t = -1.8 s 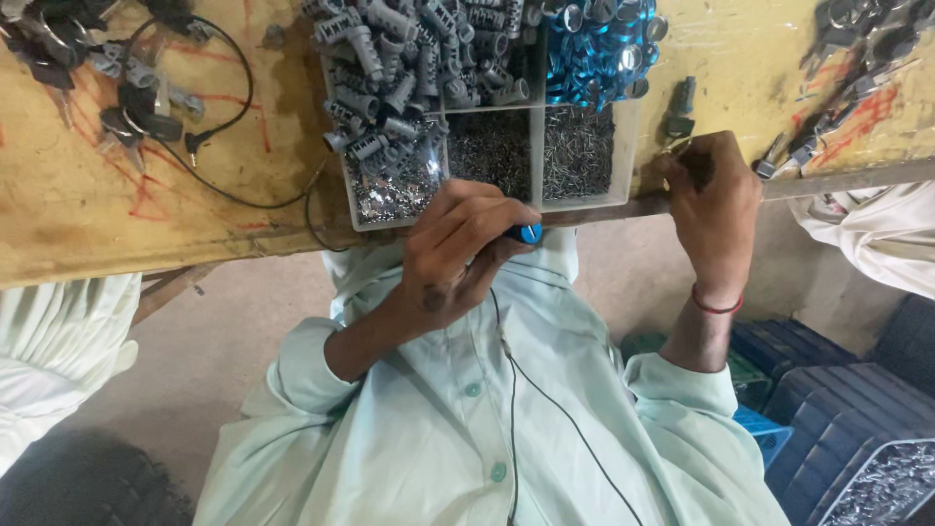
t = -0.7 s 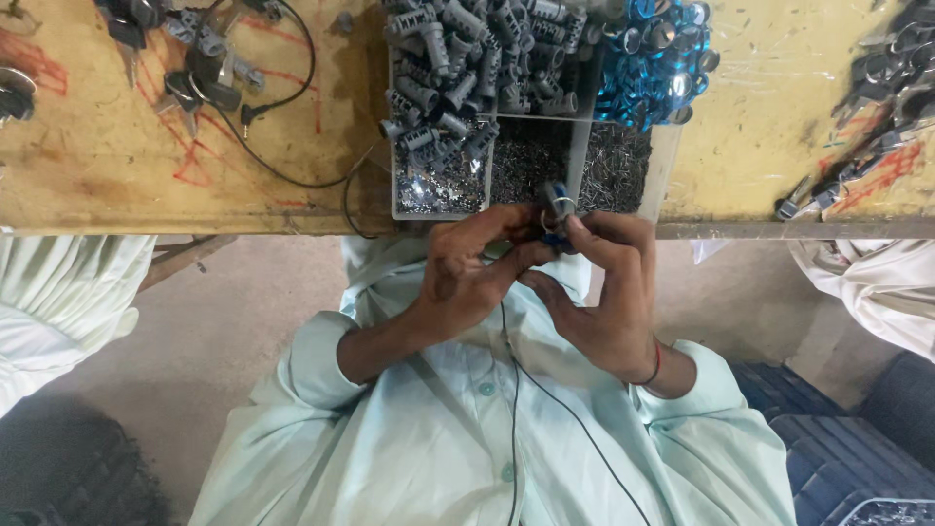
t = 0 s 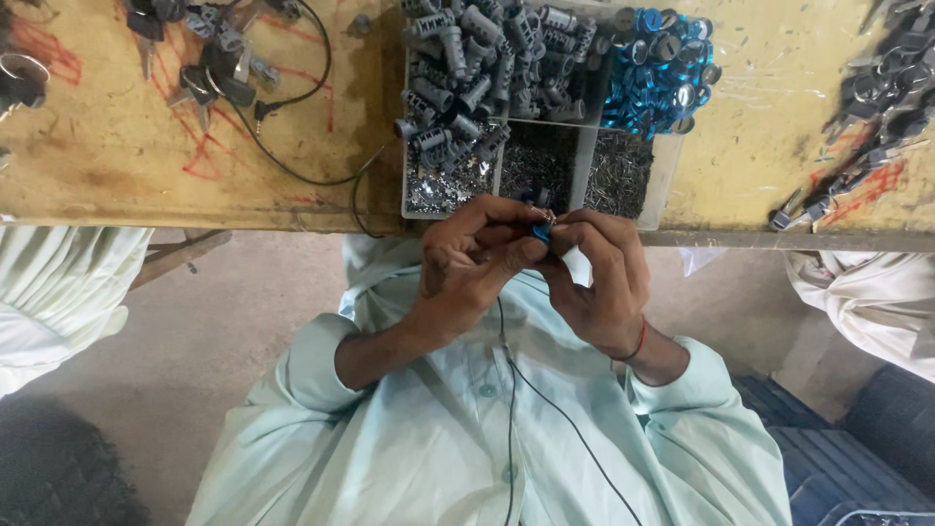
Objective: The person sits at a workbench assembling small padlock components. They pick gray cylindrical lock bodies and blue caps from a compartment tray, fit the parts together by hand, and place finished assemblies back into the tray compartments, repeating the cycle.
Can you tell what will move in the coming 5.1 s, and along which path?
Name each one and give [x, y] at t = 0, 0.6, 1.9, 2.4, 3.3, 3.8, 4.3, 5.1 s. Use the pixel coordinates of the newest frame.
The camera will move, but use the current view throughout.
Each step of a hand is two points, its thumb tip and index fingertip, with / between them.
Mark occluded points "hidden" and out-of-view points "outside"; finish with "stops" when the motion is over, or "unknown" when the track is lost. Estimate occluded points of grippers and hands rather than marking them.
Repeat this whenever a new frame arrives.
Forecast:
lock cylinder with blue cap: [541, 232] [544, 251] hidden hidden hidden hidden hidden hidden
left hand: [538, 247]/[535, 214] [543, 269]/[531, 252] [499, 231]/[488, 218] [526, 213]/[536, 197] [544, 233]/[554, 216] [539, 247]/[542, 228] [534, 229]/[538, 215] [543, 232]/[542, 219]
right hand: [542, 245]/[565, 230] [545, 283]/[557, 222] [551, 196]/[551, 190] [567, 210]/[554, 218] [564, 218]/[547, 223] [565, 235]/[579, 200] [605, 205]/[616, 199] [620, 189]/[629, 181]

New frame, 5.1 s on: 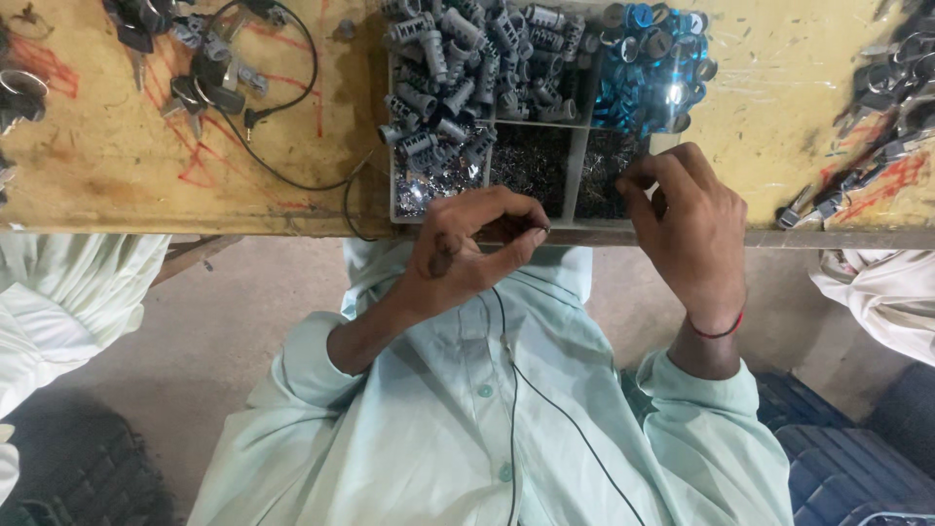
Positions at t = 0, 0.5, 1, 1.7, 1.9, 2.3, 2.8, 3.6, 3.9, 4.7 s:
gray lock cylinder: hidden hidden hidden [547, 266] [547, 259] [547, 273] [548, 262] [539, 251] [554, 244] [540, 242]
left hand: [539, 233]/[539, 220] [539, 230]/[538, 217] [538, 234]/[541, 222] [538, 258]/[545, 244] [537, 261]/[539, 243] [537, 268]/[542, 254] [535, 263]/[540, 247] [534, 255]/[541, 251] [549, 260]/[551, 254] [539, 251]/[529, 248]
right hand: [621, 187]/[630, 179] [606, 189]/[619, 179] [611, 196]/[620, 191] [562, 261]/[568, 257] [558, 263]/[569, 254] [559, 270]/[570, 259] [552, 256]/[570, 244] [576, 66]/[570, 50] [583, 74]/[565, 55] [571, 245]/[551, 221]

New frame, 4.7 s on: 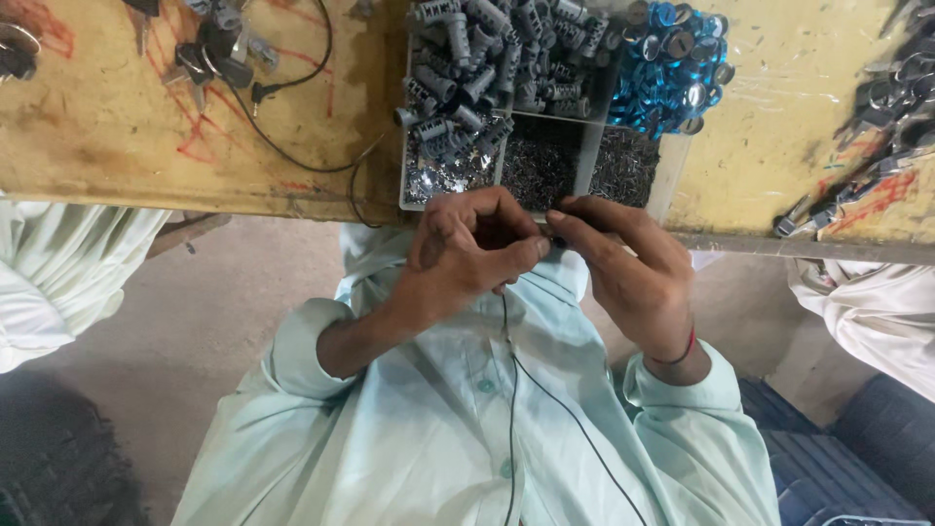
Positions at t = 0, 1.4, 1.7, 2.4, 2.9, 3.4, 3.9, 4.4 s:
gray lock cylinder: [544, 238] [549, 248] [546, 250] [548, 259] [569, 242] [571, 236] [573, 231] [575, 226]
dark round metal cap: [558, 241] [564, 253] [558, 257] [561, 266] [576, 252] hidden hidden hidden
shiny blue cap: hidden hidden hidden hidden hidden hidden [692, 139] [587, 229]
left hand: [542, 247]/[531, 244] [544, 250]/[530, 249] [543, 257]/[527, 253] [543, 259]/[526, 262] [553, 258]/[554, 225] [555, 247]/[566, 232] [549, 235]/[563, 225] [556, 248]/[559, 241]
right hand: [574, 243]/[558, 217] [562, 252]/[571, 229] [566, 256]/[566, 238] [558, 270]/[563, 243] [555, 240]/[577, 215] [696, 111]/[699, 110] [705, 142]/[707, 131] [599, 229]/[601, 220]

